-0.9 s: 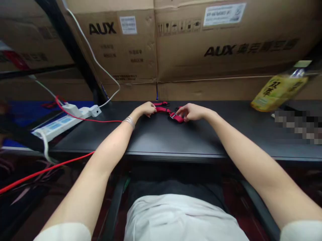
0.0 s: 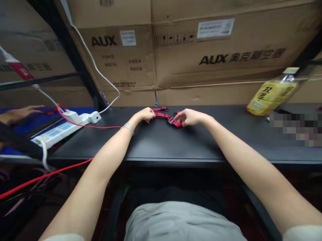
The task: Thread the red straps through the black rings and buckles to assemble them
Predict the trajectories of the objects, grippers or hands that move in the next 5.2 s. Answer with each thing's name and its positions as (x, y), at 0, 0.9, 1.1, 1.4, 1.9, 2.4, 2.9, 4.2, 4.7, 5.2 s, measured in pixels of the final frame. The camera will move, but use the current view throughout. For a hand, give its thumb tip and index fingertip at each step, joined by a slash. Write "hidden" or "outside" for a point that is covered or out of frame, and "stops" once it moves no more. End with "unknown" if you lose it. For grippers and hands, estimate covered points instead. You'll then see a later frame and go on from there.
red strap with black buckles: (167, 117) (168, 117) (168, 117) (168, 116) (168, 120) (169, 116) (168, 112) (165, 125) (167, 123) (169, 120)
left hand: (154, 118)/(155, 119) (155, 115)/(156, 117) (155, 117)/(155, 117) (154, 116)/(155, 115) (154, 115)/(155, 113) (153, 113)/(154, 112) (151, 108)/(151, 106) (155, 116)/(155, 117) stops
right hand: (185, 126)/(174, 121) (185, 125)/(180, 122) (185, 125)/(180, 122) (187, 124)/(180, 122) (188, 123)/(179, 123) (188, 123)/(179, 123) (187, 124)/(181, 122) (187, 123)/(179, 120) (188, 123)/(181, 120) (185, 125)/(177, 121)

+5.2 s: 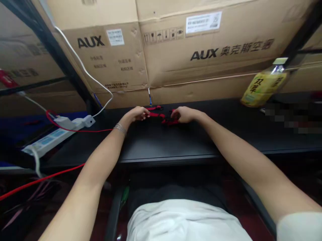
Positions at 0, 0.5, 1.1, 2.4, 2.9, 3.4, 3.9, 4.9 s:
left hand: (149, 115)/(149, 115) (150, 118)/(150, 116) (150, 118)/(151, 117) (150, 112)/(149, 112) (156, 115)/(153, 113) (157, 114)/(156, 114) (156, 117)/(157, 116) (155, 119)/(156, 118)

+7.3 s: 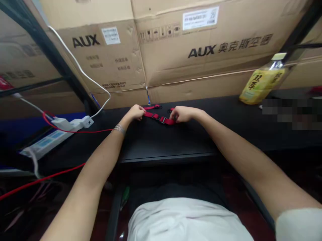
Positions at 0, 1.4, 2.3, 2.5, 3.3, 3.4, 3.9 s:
red strap with black buckles: (159, 118) (161, 122) (161, 125) stops
left hand: (145, 114)/(146, 114) (150, 118)/(151, 117) (150, 119)/(151, 118) (149, 119)/(150, 118) (148, 119)/(147, 117) stops

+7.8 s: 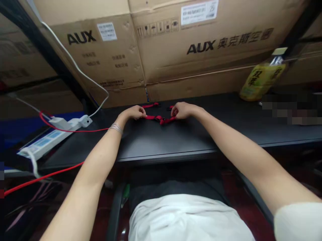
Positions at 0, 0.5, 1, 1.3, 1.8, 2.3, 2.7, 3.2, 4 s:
left hand: (146, 118)/(145, 117) (146, 118)/(145, 117) (148, 118)/(146, 117) (148, 118)/(147, 117) (149, 117)/(149, 115) (150, 115)/(149, 113) (150, 116)/(148, 112) (147, 119)/(152, 116) (153, 116)/(151, 115)

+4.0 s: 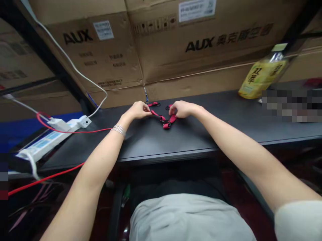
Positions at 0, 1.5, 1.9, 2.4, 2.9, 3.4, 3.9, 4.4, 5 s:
left hand: (152, 115)/(150, 114) (152, 121)/(152, 114) (153, 123)/(153, 119) (154, 121)/(153, 120) stops

